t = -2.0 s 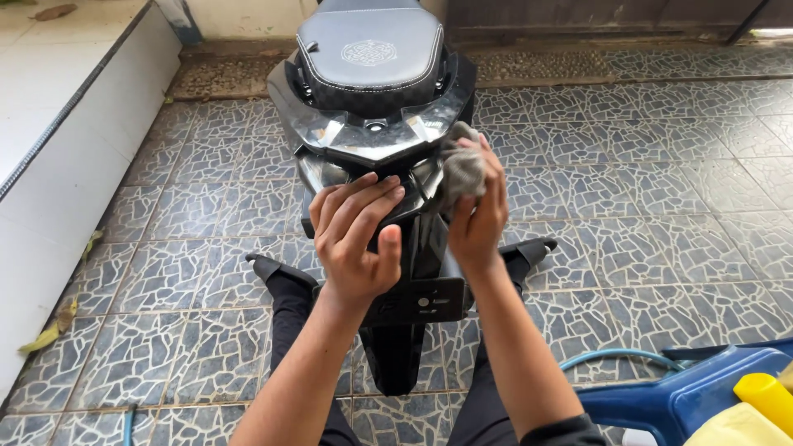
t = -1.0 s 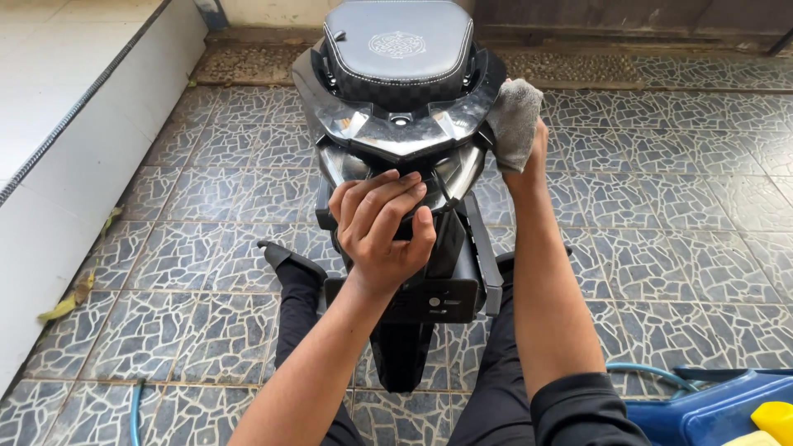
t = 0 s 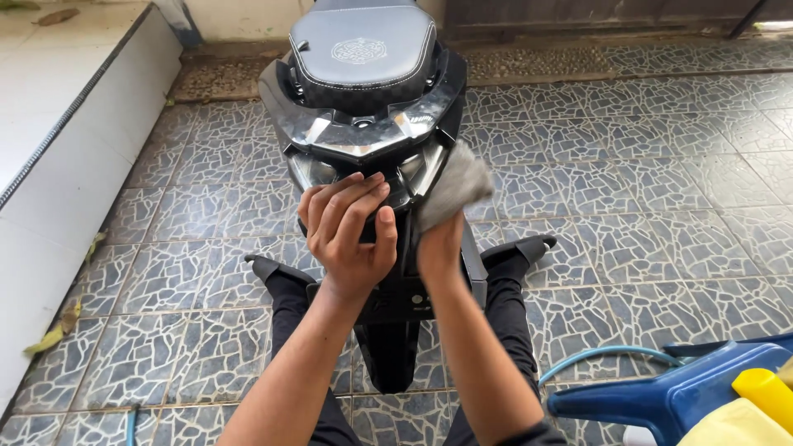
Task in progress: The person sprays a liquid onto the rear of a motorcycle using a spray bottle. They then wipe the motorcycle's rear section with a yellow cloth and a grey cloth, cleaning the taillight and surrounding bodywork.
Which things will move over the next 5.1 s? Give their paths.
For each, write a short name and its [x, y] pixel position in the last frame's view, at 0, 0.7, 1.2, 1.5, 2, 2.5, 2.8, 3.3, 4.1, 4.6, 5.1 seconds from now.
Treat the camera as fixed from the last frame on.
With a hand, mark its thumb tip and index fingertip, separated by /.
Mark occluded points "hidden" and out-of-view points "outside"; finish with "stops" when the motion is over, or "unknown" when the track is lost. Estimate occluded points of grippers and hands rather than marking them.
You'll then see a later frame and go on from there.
grey cloth: [456, 183] [435, 202] [384, 205] [385, 200] [374, 148] [351, 159] [449, 166] [336, 225] [340, 163] [355, 163] [381, 176]
left hand: [389, 204]/[392, 185] [383, 221]/[397, 183] [327, 245]/[353, 189] [330, 285]/[337, 200] [325, 266]/[329, 194] [325, 266]/[333, 201] [351, 290]/[354, 210] [346, 247]/[313, 208] [338, 154]/[336, 131] [354, 154]/[356, 135] [377, 179]/[373, 150]
right hand: [428, 206]/[435, 180] [417, 207]/[407, 207] [392, 231]/[397, 175] [390, 208]/[394, 180] [368, 145]/[344, 125] [360, 150]/[319, 122] [465, 182]/[454, 129] [356, 267]/[327, 202] [407, 220]/[402, 180] [412, 217]/[404, 179] [416, 215]/[407, 182]

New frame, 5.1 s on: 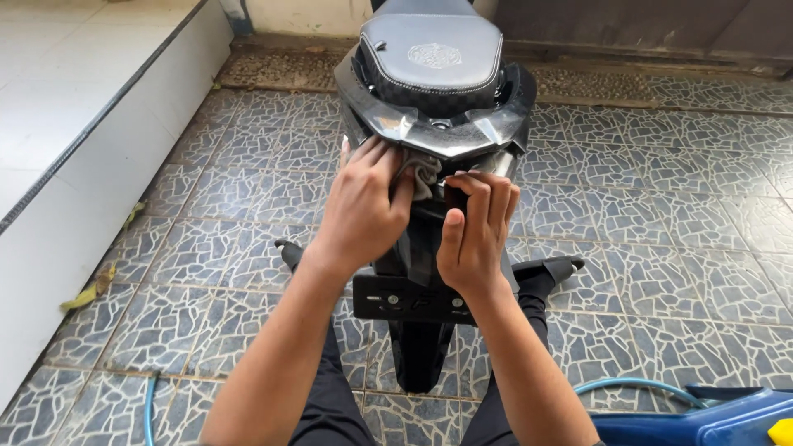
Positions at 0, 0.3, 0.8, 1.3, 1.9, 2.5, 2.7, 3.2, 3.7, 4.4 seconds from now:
grey cloth: [415, 172] [441, 183] [409, 173] [421, 179] [356, 124] [388, 169] [380, 147] [391, 163] [410, 169] [428, 203]
left hand: [411, 175]/[409, 146] [443, 185]/[432, 170] [401, 175]/[397, 145] [452, 184]/[455, 168] [331, 112]/[340, 103] [381, 156]/[387, 140] [362, 128]/[373, 125] [392, 147]/[388, 125] [406, 177]/[410, 154] [449, 214]/[449, 163]
right hand: [454, 213]/[444, 180] [449, 216]/[450, 181] [455, 212]/[444, 178] [458, 218]/[448, 187] [460, 223]/[434, 183] [460, 221]/[439, 178] [458, 222]/[437, 179] [454, 218]/[435, 181] [451, 219]/[439, 186] [475, 215]/[448, 170]

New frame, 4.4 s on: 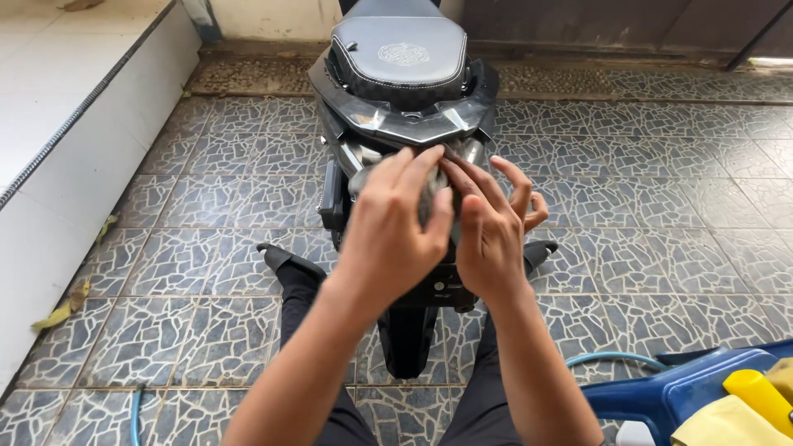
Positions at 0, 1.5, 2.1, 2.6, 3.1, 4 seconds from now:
grey cloth: [421, 190] [434, 188] [421, 179] [427, 190] [414, 178] [356, 152]
left hand: [443, 195]/[441, 147] [406, 181]/[406, 133] [415, 193]/[391, 131] [418, 188]/[395, 136] [347, 204]/[335, 178] [353, 144]/[354, 122]
right hand: [469, 192]/[441, 153] [453, 190]/[422, 149] [417, 189]/[394, 142] [435, 177]/[396, 147] [321, 224]/[304, 205] [473, 171]/[443, 145]

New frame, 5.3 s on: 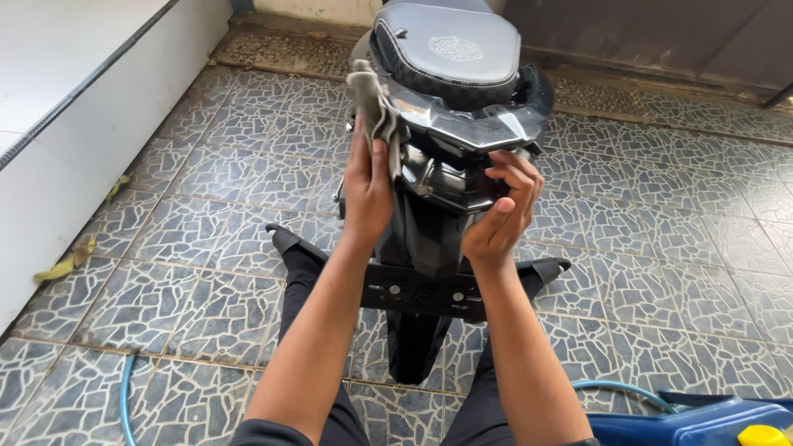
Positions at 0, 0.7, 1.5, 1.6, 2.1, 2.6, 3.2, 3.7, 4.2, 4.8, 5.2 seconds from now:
grey cloth: [377, 114] [405, 159] [341, 172] [353, 157] [460, 227] [443, 214] [387, 178] [368, 152] [381, 188] [469, 228] [401, 205]
left hand: [386, 141]/[370, 108] [389, 150]/[400, 135] [323, 164]/[348, 135] [332, 159]/[353, 139] [484, 258]/[451, 207] [487, 246]/[458, 209] [421, 201]/[402, 167] [370, 163]/[365, 142] [392, 192]/[382, 162] [473, 262]/[477, 227] [390, 213]/[395, 186]
right hand: [513, 201]/[483, 172] [510, 200]/[485, 174] [503, 192]/[478, 171] [505, 194]/[480, 172] [537, 204]/[479, 179] [548, 210]/[476, 167] [547, 208]/[475, 170] [505, 211]/[474, 171] [492, 213]/[476, 171] stops

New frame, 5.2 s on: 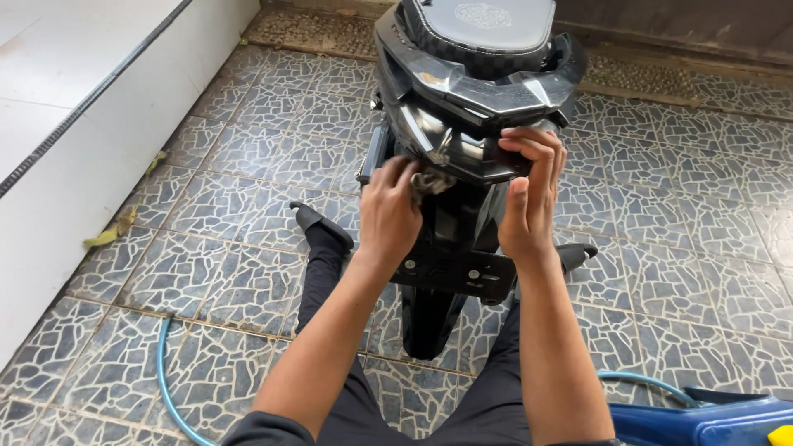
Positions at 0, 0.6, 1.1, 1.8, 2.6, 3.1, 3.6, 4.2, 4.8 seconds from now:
grey cloth: [424, 182] [425, 186] [428, 187] [430, 203] [430, 193] [460, 218] [451, 243] [415, 181] [416, 198]
left hand: [411, 190]/[418, 162] [412, 195]/[426, 169] [426, 193]/[430, 166] [437, 213]/[427, 167] [419, 218]/[417, 174] [435, 218]/[457, 189] [480, 266]/[492, 259] [406, 190]/[415, 159] [409, 241]/[399, 178]

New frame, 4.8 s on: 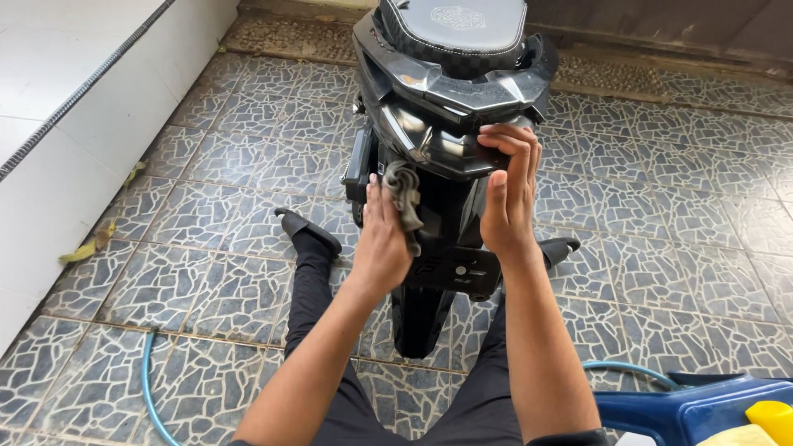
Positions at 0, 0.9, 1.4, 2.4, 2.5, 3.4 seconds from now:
grey cloth: [403, 198] [363, 177] [358, 218] [355, 241] [360, 231] [404, 321]
left hand: [397, 241]/[385, 179] [366, 187]/[373, 192] [365, 230]/[365, 212] [367, 236]/[369, 234] [361, 227]/[361, 225] [412, 333]/[405, 306]
right hand: [501, 172]/[477, 140] [492, 171]/[476, 143] [490, 170]/[475, 143] [487, 172]/[474, 144] [489, 171]/[475, 143] [485, 166]/[476, 141]

